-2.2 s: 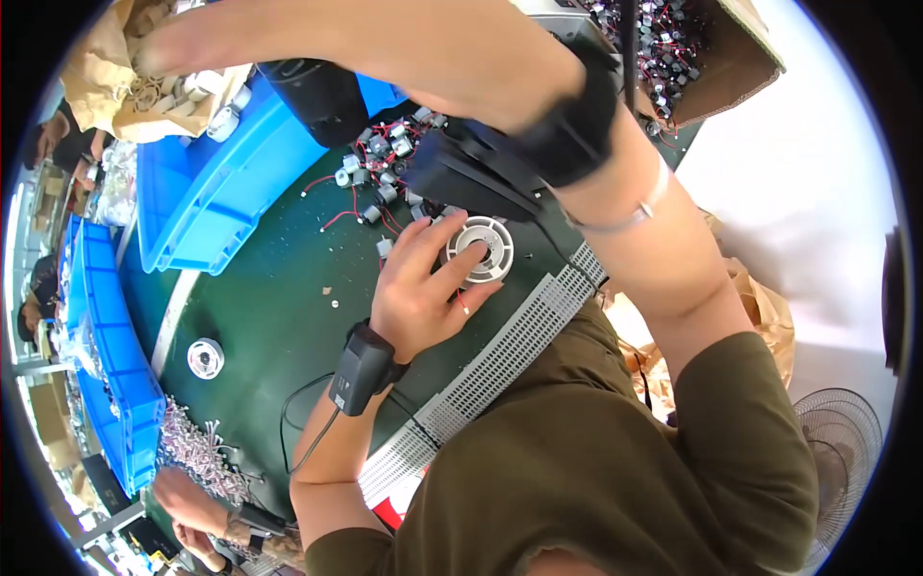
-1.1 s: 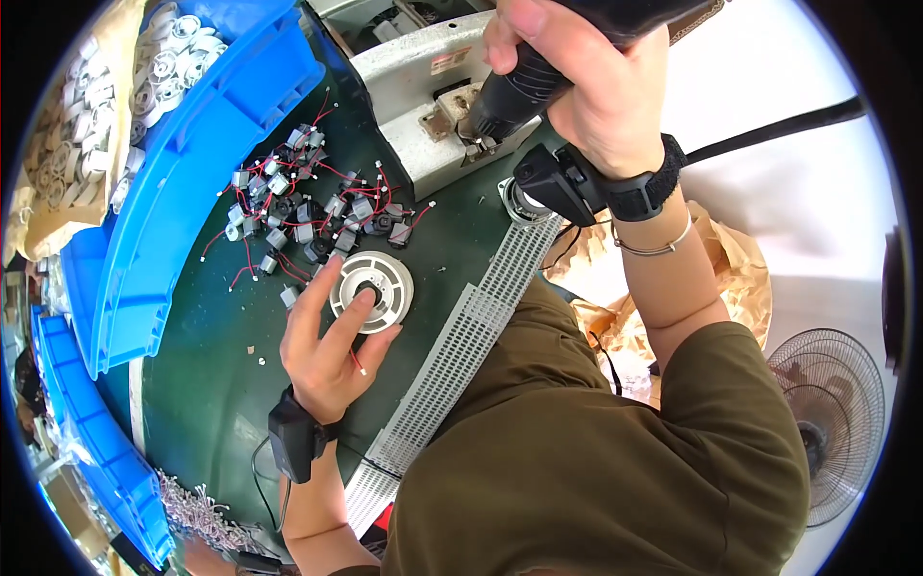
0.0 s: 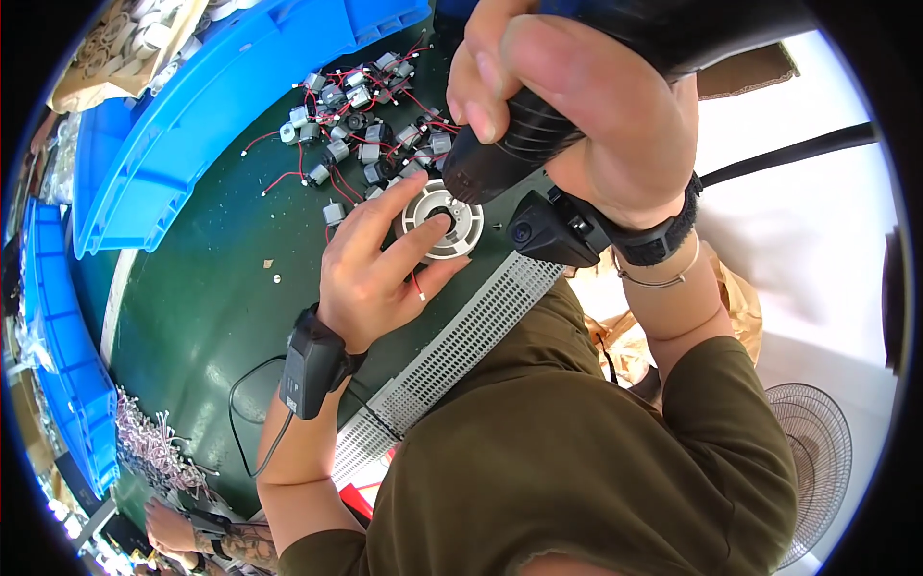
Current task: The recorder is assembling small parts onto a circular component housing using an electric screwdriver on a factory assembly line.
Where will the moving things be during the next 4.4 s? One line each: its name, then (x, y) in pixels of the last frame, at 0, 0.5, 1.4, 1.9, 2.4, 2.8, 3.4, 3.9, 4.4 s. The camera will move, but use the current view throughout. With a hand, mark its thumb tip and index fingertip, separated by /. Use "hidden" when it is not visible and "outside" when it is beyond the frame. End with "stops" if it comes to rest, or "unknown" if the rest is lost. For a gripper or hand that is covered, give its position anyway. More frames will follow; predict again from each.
black electric screwdriver: (555, 112) (594, 55) (479, 24) outside outside outside outside outside (213, 6)
round white plastic housing: hidden hidden hidden hidden hidden (201, 189) (439, 225) (433, 226) (443, 219)
small gray motor with red wire: hidden hidden hidden hidden (435, 146) (473, 153) (453, 195) (437, 224) (443, 219)
left hand: (452, 261)/(438, 223) (452, 261)/(438, 224) (280, 232)/(235, 215) (317, 186)/(316, 146) (130, 50)/(120, 36) (210, 217)/(193, 118) (452, 261)/(432, 168) (468, 255)/(429, 176) (451, 266)/(447, 220)
right hand: (454, 56)/outside (457, 78)/outside outside (361, 217)/(332, 173) (428, 183)/(416, 122) (476, 189)/(466, 128) (470, 213)/(449, 173) (454, 233)/(450, 214) unknown

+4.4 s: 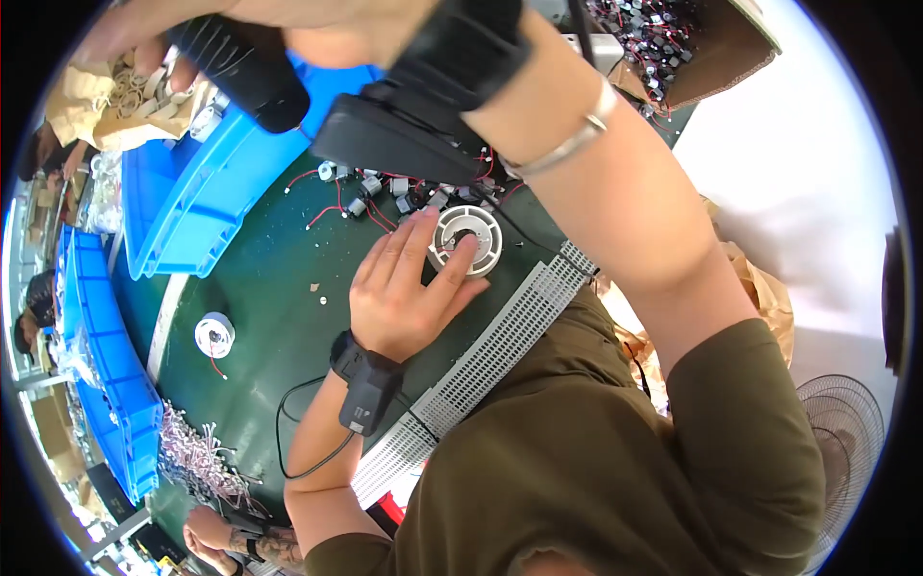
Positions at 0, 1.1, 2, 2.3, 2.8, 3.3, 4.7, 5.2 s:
black electric screwdriver: (242, 65) (618, 92) (574, 128) (592, 121) (629, 74) (576, 66) (188, 43) (188, 43)
round white plastic housing: (466, 240) (466, 240) (466, 240) (466, 240) (466, 240) (226, 267) hidden (222, 344)
small gray motor with red wire: (466, 240) (466, 240) (466, 240) (466, 240) (466, 240) (226, 267) hidden hidden
small gray motor with red wire: hidden hidden hidden hidden hidden hidden (449, 197) (461, 183)
left hand: (477, 282)/(469, 240) (448, 284)/(450, 244) (473, 273)/(460, 241) (478, 273)/(465, 241) (478, 275)/(466, 241) (253, 279)/(232, 269) (185, 77)/(174, 63) (367, 259)/(335, 173)

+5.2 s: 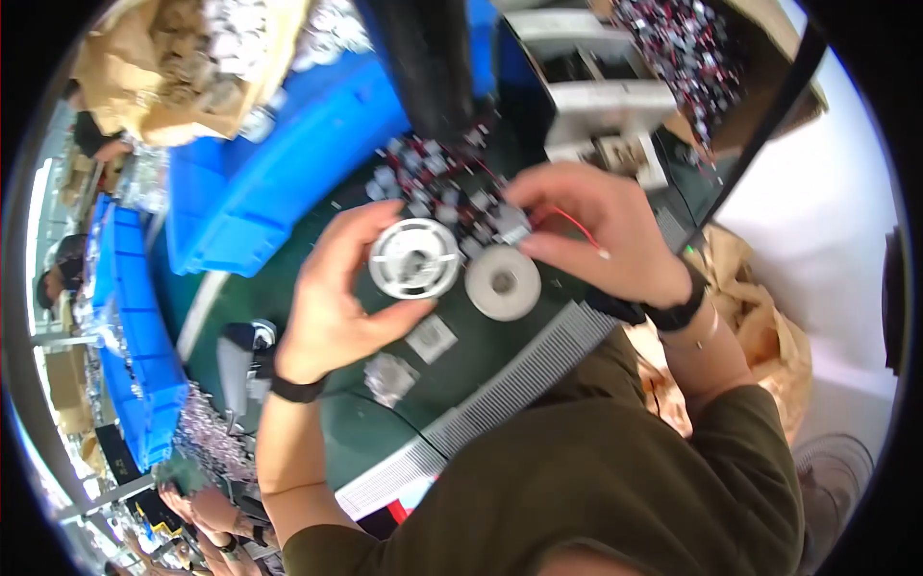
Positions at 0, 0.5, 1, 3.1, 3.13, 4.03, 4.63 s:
black electric screwdriver: (421, 58) (421, 58) (421, 58) (607, 195) (606, 195) (642, 144) (593, 111)
round white plastic housing: (415, 259) (508, 285) (504, 281) (504, 281) (504, 281) (504, 281) (268, 301)
small gray motor with red wire: (512, 225) (512, 281) (503, 279) stops
left hand: (417, 289)/(395, 206) (518, 304)/(499, 252) (514, 318)/(486, 259) (511, 312)/(501, 284) (512, 311)/(501, 283) (515, 308)/(504, 280) (273, 294)/(253, 278)
right hand: (529, 251)/(514, 206) (522, 292)/(511, 272) (369, 84)/outside (559, 162)/(571, 50) (552, 165)/(563, 51) (502, 205)/(498, 80) (487, 116)/(509, 53)

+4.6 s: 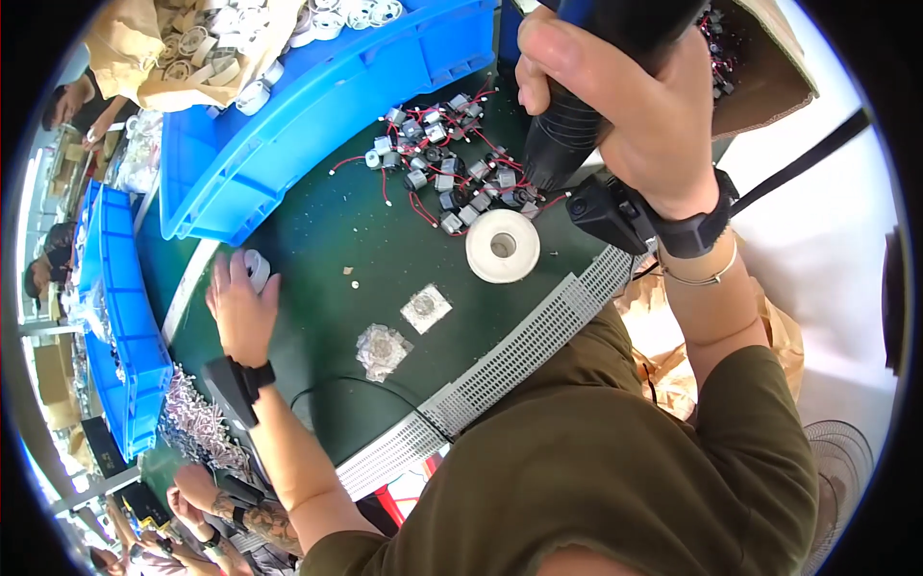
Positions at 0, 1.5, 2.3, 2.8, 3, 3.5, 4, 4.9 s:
black electric screwdriver: (594, 79) outside outside outside outside outside outside (681, 113)
round white plastic housing: (254, 269) (264, 309) stops
round white plastic housing: hidden hidden (421, 173) (499, 245) (500, 245) (503, 245) (499, 247) (508, 240)
small gray motor with red wire: hidden (495, 173) (523, 165) (514, 236) (516, 233) (518, 231) (514, 234) (508, 238)
left hand: (259, 264)/(240, 246) (245, 53)/(247, 46) (426, 215)/(382, 140) (504, 275)/(484, 215) (501, 279)/(482, 205) (524, 274)/(496, 210) (525, 272)/(494, 211) (494, 285)/(495, 244)
right hand: (512, 37)/outside (502, 208)/(484, 170) (522, 189)/(515, 141) (517, 255)/(502, 230) (518, 248)/(510, 223) (517, 248)/(520, 222) (510, 266)/(507, 243) (696, 54)/(702, 6)

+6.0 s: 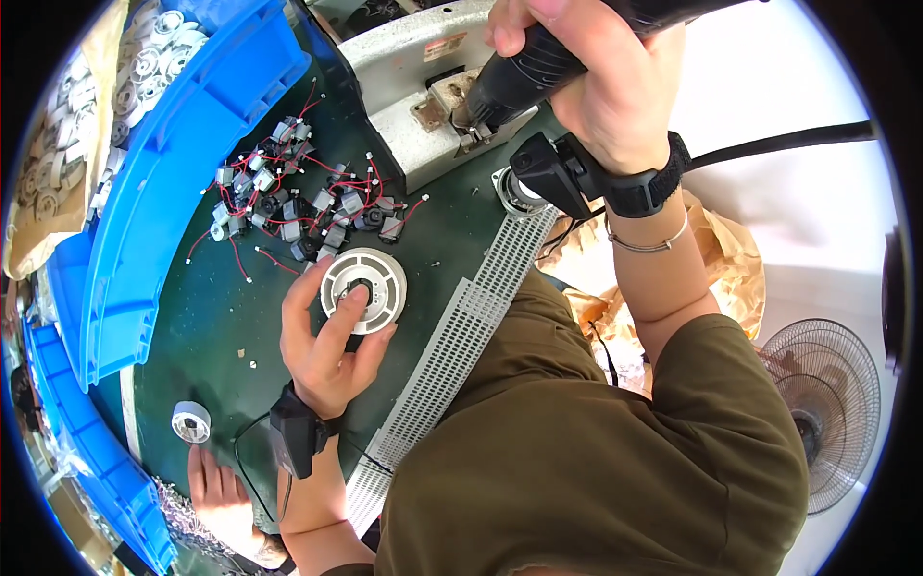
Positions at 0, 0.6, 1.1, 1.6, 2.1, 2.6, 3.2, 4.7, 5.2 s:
black electric screwdriver: (541, 60) (588, 59) (515, 91) (542, 70) (528, 60) (400, 9) (134, 115) stops
round white plastic housing: (363, 291) (363, 291) (363, 291) (363, 291) (363, 291) (141, 395) (132, 440) hidden hidden
small gray motor with red wire: (361, 291) (361, 291) (361, 291) (361, 291) (361, 291) (145, 386) hidden hidden hidden
small gray motor with red wire: hidden hidden hidden hidden hidden hidden hidden (308, 262) (344, 303)
left hand: (381, 322)/(362, 287) (390, 314)/(367, 283) (396, 309)/(371, 282) (397, 309)/(373, 282) (404, 308)/(378, 279) (151, 364)/(127, 365) (213, 251)/(233, 272) (216, 365)/(157, 366) (95, 333)/(70, 320)
right hand: outside outside (276, 244)/(233, 27) (297, 248)/(244, 98) (290, 247)/(218, 125) (217, 188)/(176, 48) (245, 246)/(188, 208) (347, 260)/(313, 243) (375, 309)/(346, 288)

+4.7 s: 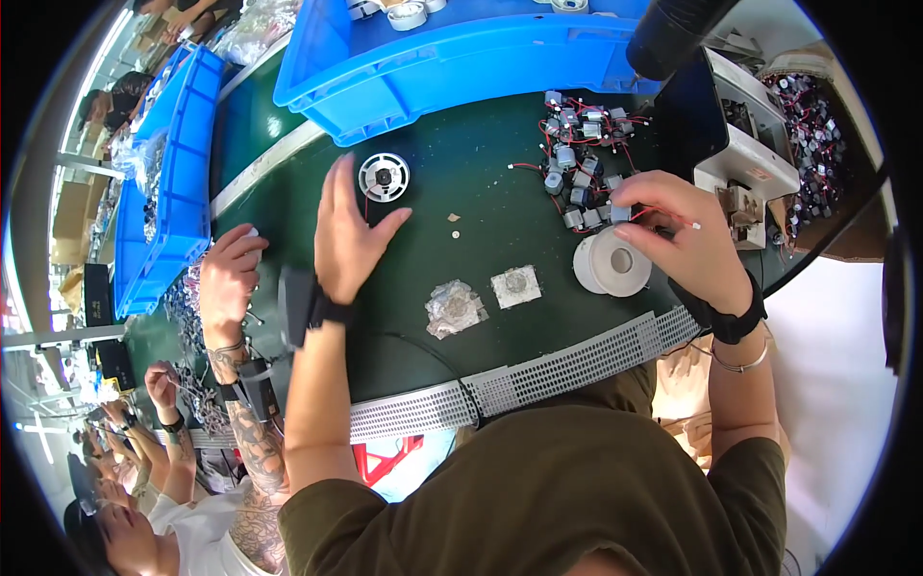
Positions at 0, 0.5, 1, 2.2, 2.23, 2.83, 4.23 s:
black electric screwdriver: (675, 32) (675, 32) (675, 32) (675, 32) (675, 32) (675, 32) (804, 248)
small gray motor with red wire: (622, 213) (617, 257) (620, 269) (636, 259) stops
left hand: (400, 209)/(350, 162) (390, 74)/(358, 42) (444, 13)/(439, 3) (605, 285)/(626, 212) (606, 288)/(627, 214) (603, 293)/(618, 260) (590, 290)/(605, 257)
right hand: (625, 234)/(619, 205) (611, 279)/(614, 250) (609, 294)/(610, 260) (634, 267)/(631, 243) (631, 268)/(628, 246) (744, 106)/(748, 31) (836, 243)/(848, 194)

